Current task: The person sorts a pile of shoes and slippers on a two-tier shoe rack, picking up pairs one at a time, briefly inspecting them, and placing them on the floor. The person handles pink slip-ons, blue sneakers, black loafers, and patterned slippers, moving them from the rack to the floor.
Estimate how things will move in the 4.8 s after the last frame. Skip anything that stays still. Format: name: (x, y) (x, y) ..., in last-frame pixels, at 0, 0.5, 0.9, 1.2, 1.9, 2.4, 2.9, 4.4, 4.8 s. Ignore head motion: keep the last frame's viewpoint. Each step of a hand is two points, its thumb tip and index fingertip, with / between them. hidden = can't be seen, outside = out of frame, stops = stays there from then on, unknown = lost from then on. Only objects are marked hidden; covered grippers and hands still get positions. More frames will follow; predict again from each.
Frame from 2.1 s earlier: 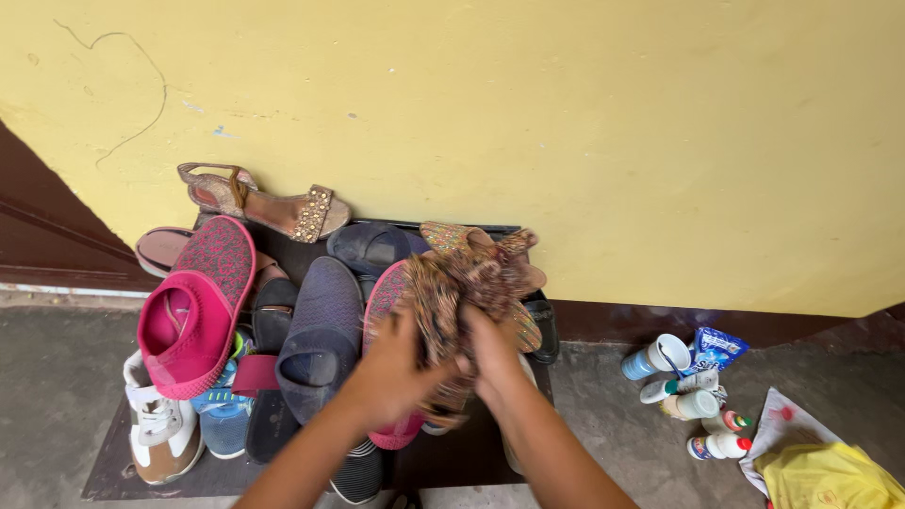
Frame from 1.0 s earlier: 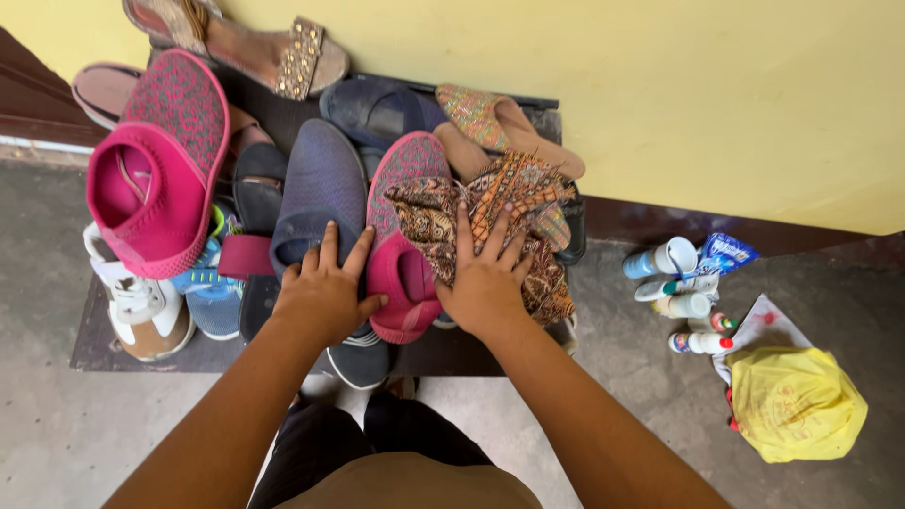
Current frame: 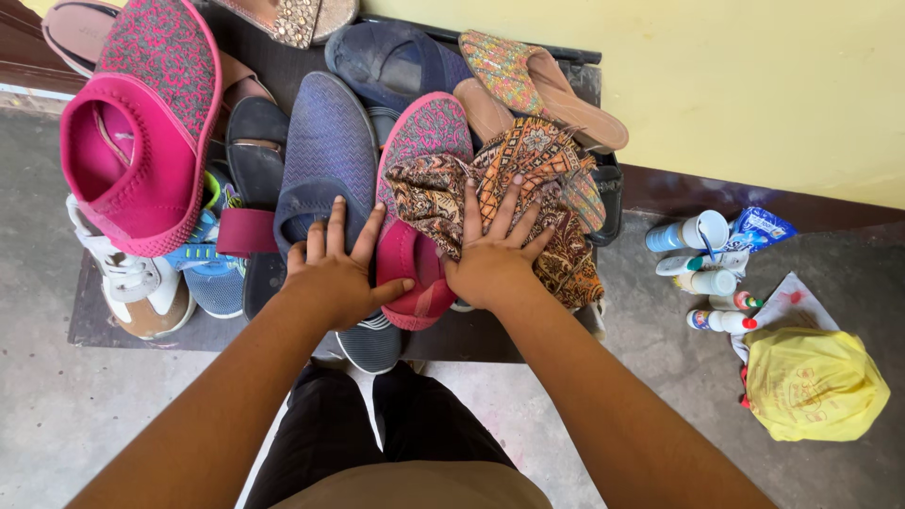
brown patterned cloth: (502, 198) (510, 205) (572, 196) (583, 178) (486, 248) (513, 238) (552, 184) (775, 180) (713, 181)
left hand: (410, 288)/(380, 203) (412, 291)/(382, 208) (418, 269)/(372, 187) (400, 294)/(382, 169) (396, 261)/(421, 225) (477, 250)/(507, 269) (515, 165)/(508, 137) (493, 165)/(470, 170) (535, 210)/(494, 162)
right hand: (439, 256)/(473, 179) (449, 259)/(476, 187) (618, 231)/(644, 177) (563, 278)/(627, 184) (465, 367)/(619, 338) (599, 283)/(605, 239) (605, 344)/(627, 237) (801, 203)/(785, 190) (738, 191)/(769, 180)

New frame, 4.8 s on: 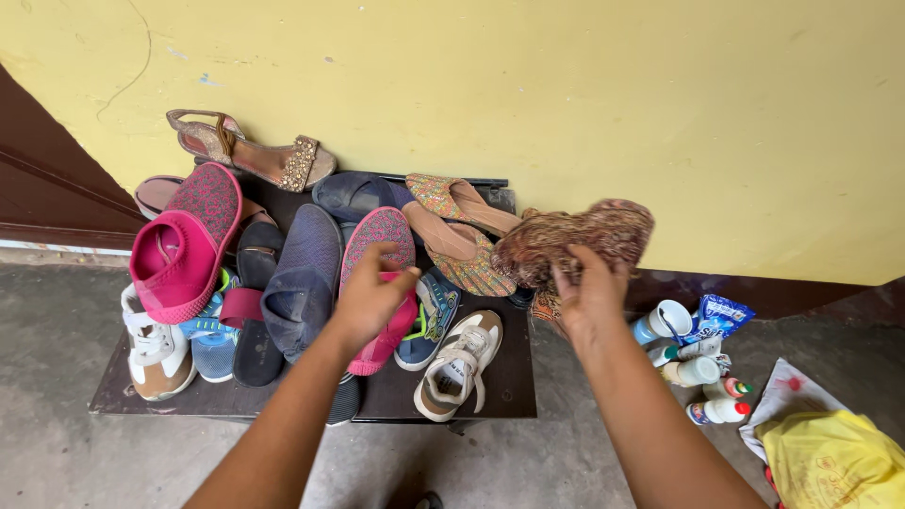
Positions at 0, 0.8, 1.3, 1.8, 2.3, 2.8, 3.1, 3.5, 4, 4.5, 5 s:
brown patterned cloth: (568, 247) (348, 155) (345, 62) (383, 162) stops
pink slip-on shoe: (187, 242) (187, 242) (187, 242) (187, 242) (210, 238) (232, 253) (296, 227) (424, 274) (440, 290) (432, 275) (376, 259)
pink slip-on shoe: (379, 276) (379, 276) (379, 276) (353, 273) (381, 288) (357, 295) (369, 288) (357, 280) (369, 277) (362, 273) (297, 278)
left hand: (416, 272)/(393, 245) (337, 197)/(313, 174) (372, 116)/(329, 93) (308, 253)/(291, 228) (242, 287)/(206, 261) (269, 281)/(266, 258) (330, 282)/(336, 266) (430, 305)/(425, 285) (379, 339)/(386, 320) (394, 353)/(394, 317) (359, 366)/(350, 324)
right hand: (571, 249)/(602, 241) (496, 239)/(492, 239) (419, 261)/(416, 258) (362, 291)/(364, 273) (356, 317)/(366, 296) (358, 385)/(362, 347) (385, 309)/(387, 302) (439, 283)/(434, 292) (459, 330)/(455, 333) (451, 322)/(449, 315) (387, 321)/(410, 306)

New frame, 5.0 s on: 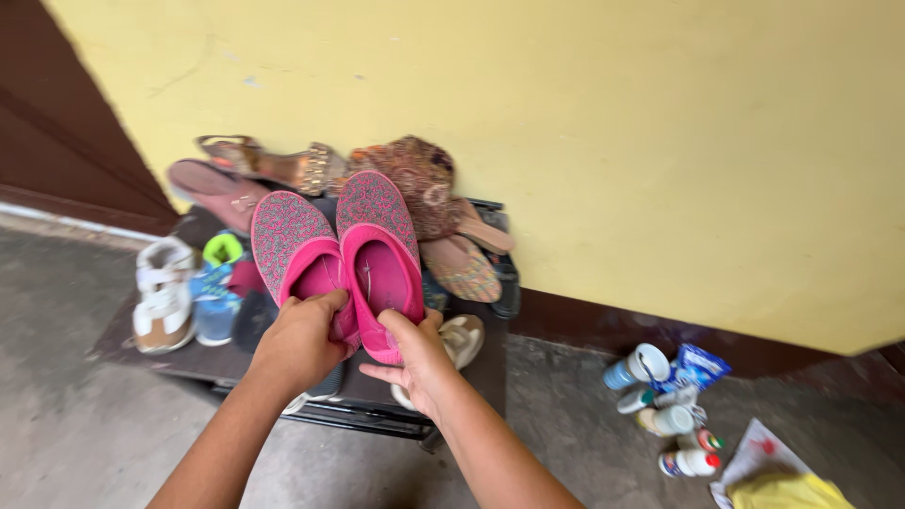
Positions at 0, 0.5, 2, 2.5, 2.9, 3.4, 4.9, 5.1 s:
pink slip-on shoe: (379, 259) (211, 312) (154, 491) stops
pink slip-on shoe: (301, 266) (120, 341) outside stops
left hand: (348, 352)/(347, 311) (159, 429)/(142, 402) outside outside (172, 496)/(175, 465) (339, 458)/(328, 422) (429, 367)/(396, 322) (455, 366)/(403, 334)
right hand: (382, 312)/(405, 306) (185, 378)/(230, 358) outside outside (167, 507)/(178, 480) (336, 473)/(331, 439) (463, 372)/(429, 338) (474, 371)/(441, 337)

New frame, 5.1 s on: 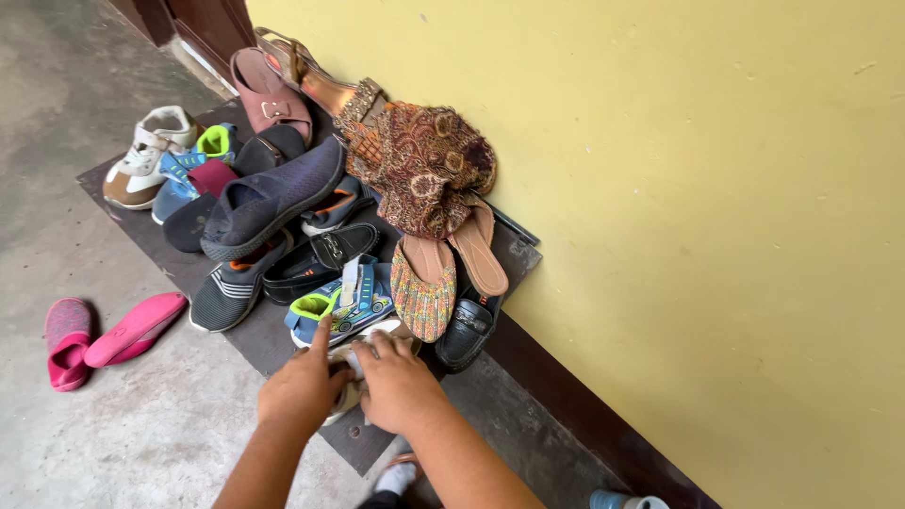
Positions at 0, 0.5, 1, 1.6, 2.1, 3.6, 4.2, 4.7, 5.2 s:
navy slip-on shoe: (274, 198) (274, 198) (274, 198) (274, 198) (291, 195) (45, 179) (1, 217) (36, 228) (63, 290)
white and tan sneaker: (149, 158) (149, 158) (149, 158) (149, 158) (149, 158) (149, 158) (199, 160) (162, 170) (108, 255)
white and tan sneaker: (361, 365) (355, 379) (364, 365) (343, 342) stops
blue sneaker with lime lining: (342, 301) (342, 301) (329, 302) (330, 271) (342, 276) (335, 245) stops
left hand: (352, 378)/(324, 314) (321, 352)/(312, 298) (299, 362)/(308, 325) (316, 310)/(304, 284) (280, 265)/(257, 210) (42, 193)/(26, 200) outside outside (48, 288)/(35, 276)
right hand: (367, 396)/(359, 339) (359, 381)/(417, 320) (362, 383)/(412, 381) (331, 279)/(395, 289) (348, 278)/(396, 270) (175, 221)/(187, 215) (186, 180)/(226, 151) (152, 162)/(167, 149) (104, 242)/(112, 235)

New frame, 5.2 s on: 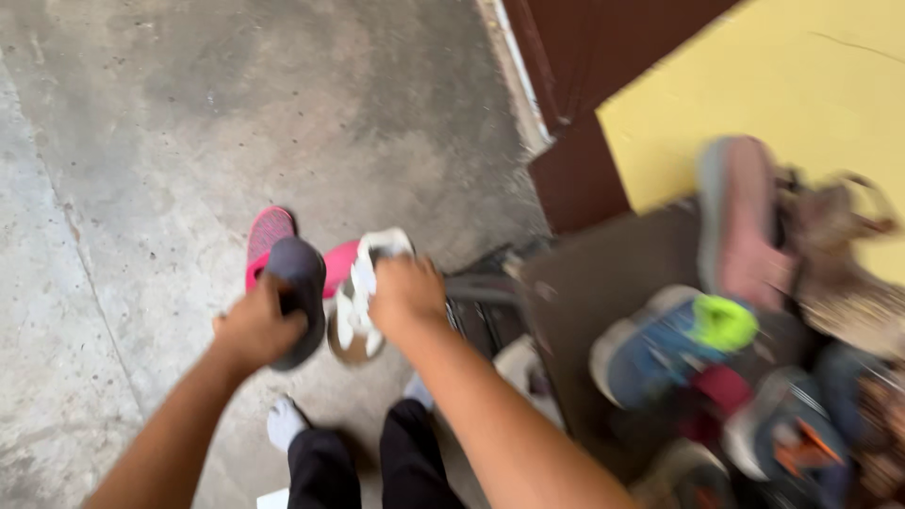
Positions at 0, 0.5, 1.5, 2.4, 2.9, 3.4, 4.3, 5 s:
navy slip-on shoe: (294, 297) (286, 298) (269, 255) stops
white and tan sneaker: (365, 297) (331, 313) (307, 265) stops
black sandal with pink strap: (714, 396) (714, 396) (714, 396) (666, 403) (664, 393) (712, 433) (690, 496) outside
left hand: (299, 321)/(282, 289) (296, 331)/(293, 311) (432, 299)/(448, 267) (543, 403)/(532, 354) (559, 396)/(534, 375) (586, 415)/(561, 394) (540, 439)/(523, 431) outside/(368, 508)
right hand: (378, 299)/(384, 285) (326, 339)/(321, 320) (448, 321)/(444, 287) (580, 486)/(671, 486) (549, 464)/(588, 492) (595, 481)/(599, 482) outside outside

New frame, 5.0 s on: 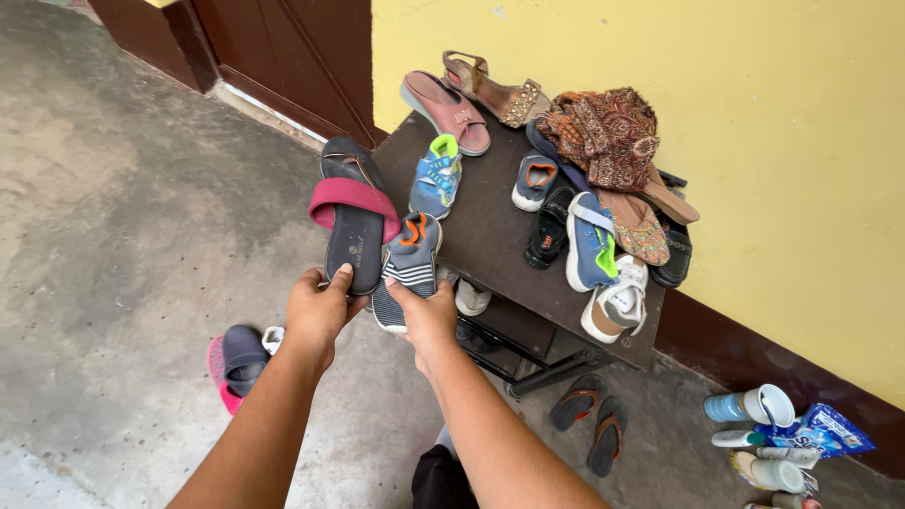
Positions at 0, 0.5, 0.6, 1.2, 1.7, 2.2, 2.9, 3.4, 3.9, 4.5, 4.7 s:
black sandal with pink strap: (355, 202) (303, 246) (298, 253) (303, 305) (280, 392) (241, 420) (188, 375) (198, 369) (198, 357) (146, 403) (146, 403)
grey striped sneaker with orange lining: (409, 269) (371, 316) (370, 321) (391, 367) (382, 432) (348, 451) (269, 416) (260, 378) (259, 359) (230, 382) hidden
left hand: (345, 265)/(348, 275) (308, 305)/(313, 311) (306, 310)/(310, 317) (314, 357)/(320, 360) (298, 428)/(305, 427) (268, 445)/(282, 444) (218, 417)/(230, 422) (213, 385)/(225, 400) (216, 369)/(221, 390) (197, 425)/(201, 439) (204, 421)/(210, 427)
right hand: (389, 280)/(412, 280) (359, 322)/(385, 315) (358, 325)/(384, 317) (374, 366)/(398, 348) (362, 429)/(388, 405) (333, 444)/(361, 418) (276, 423)/(301, 406) (258, 397)/(265, 389) (256, 373)/(265, 379) (236, 393)/(274, 371) (225, 399)/(257, 375)

